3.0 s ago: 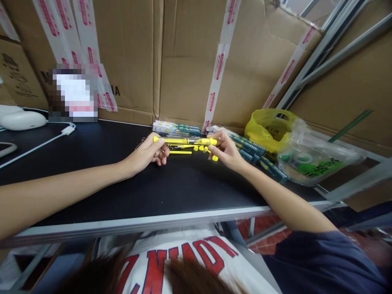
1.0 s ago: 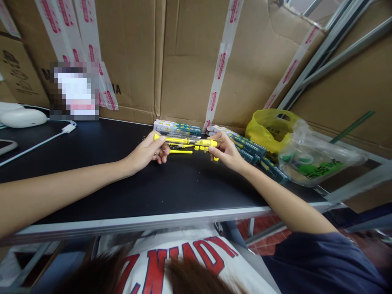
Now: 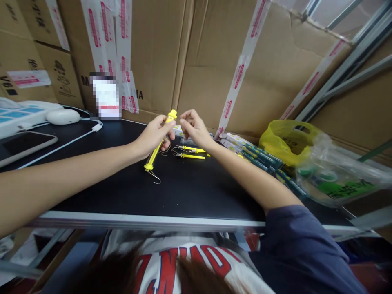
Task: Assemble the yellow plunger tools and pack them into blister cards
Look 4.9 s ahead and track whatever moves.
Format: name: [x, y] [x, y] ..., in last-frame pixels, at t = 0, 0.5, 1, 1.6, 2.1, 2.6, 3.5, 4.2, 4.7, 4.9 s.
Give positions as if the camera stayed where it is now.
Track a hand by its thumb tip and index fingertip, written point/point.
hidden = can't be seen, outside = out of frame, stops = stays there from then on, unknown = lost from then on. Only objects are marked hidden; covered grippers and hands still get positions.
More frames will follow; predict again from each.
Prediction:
yellow and clear plunger tool with hook: [160, 141] [160, 151] [161, 152] [161, 152] [162, 158] [164, 167] [166, 166] [166, 172] stops
metal wire ring: hidden hidden hidden [211, 164] [195, 162] [195, 156] [196, 151] [198, 154] stops
yellow plunger rod with spring: [191, 156] [191, 156] [197, 165] [216, 178] hidden hidden hidden hidden hidden hidden
left hand: [176, 122]/[175, 124] [180, 133]/[177, 135] [182, 136]/[177, 138] [183, 135]/[177, 138] [186, 143]/[180, 146] [192, 155]/[185, 153] [191, 158]/[187, 154] [192, 164]/[188, 161] [195, 159]/[189, 163] [196, 157]/[188, 162]
right hand: [178, 122]/[179, 121] [179, 153]/[180, 152] [181, 157]/[180, 156] [213, 164]/[216, 162] [199, 159]/[202, 159] [197, 152]/[200, 154] [193, 162]/[197, 158] [201, 151]/[211, 159] [196, 157]/[203, 164] [194, 160]/[199, 165]

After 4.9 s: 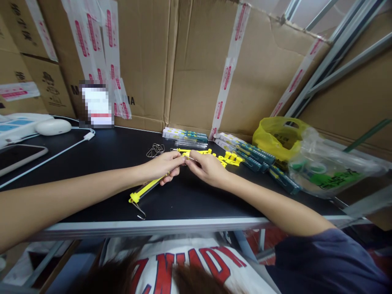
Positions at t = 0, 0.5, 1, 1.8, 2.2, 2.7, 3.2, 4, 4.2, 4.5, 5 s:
yellow and clear plunger tool with hook: [160, 177] [164, 180] [161, 176] [155, 174] [156, 175] [162, 172] [166, 168] [166, 163] [166, 163] [165, 164] [167, 158]
left hand: [189, 158]/[182, 164] [185, 153]/[182, 167] [183, 152]/[181, 166] [183, 155]/[174, 165] [183, 155]/[175, 167] [183, 154]/[181, 161] [186, 164]/[179, 162] [184, 167]/[177, 166] [184, 167]/[176, 166] [183, 170]/[178, 166] [182, 163]/[179, 157]
right hand: [188, 161]/[193, 166] [183, 157]/[191, 161] [185, 156]/[192, 158] [185, 161]/[192, 159] [186, 160]/[192, 161] [190, 157]/[192, 159] [189, 161]/[187, 156] [195, 161]/[191, 162] [195, 160]/[190, 162] [195, 161]/[191, 163] [191, 164]/[193, 157]

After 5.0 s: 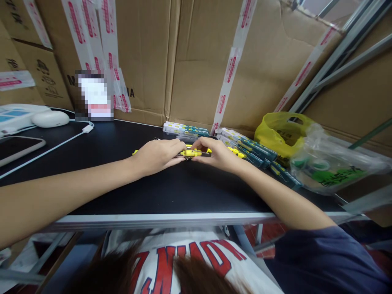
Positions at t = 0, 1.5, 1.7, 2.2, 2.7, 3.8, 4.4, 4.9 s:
yellow and clear plunger tool with hook: [168, 153] [201, 143] [202, 141] [209, 140] [216, 136] [199, 142] [191, 153] [185, 150]
left hand: [183, 158]/[180, 152] [190, 157]/[192, 160] [192, 159]/[194, 160] [191, 167]/[190, 166] [191, 166]/[185, 175] [171, 161]/[160, 165] [165, 172]/[152, 172] [180, 157]/[186, 148]
right hand: [192, 159]/[195, 152] [222, 119]/[222, 116] [221, 118]/[211, 121] [222, 117]/[214, 126] [239, 106]/[225, 119] [217, 124]/[216, 130] [211, 129]/[209, 137] [211, 129]/[208, 137]

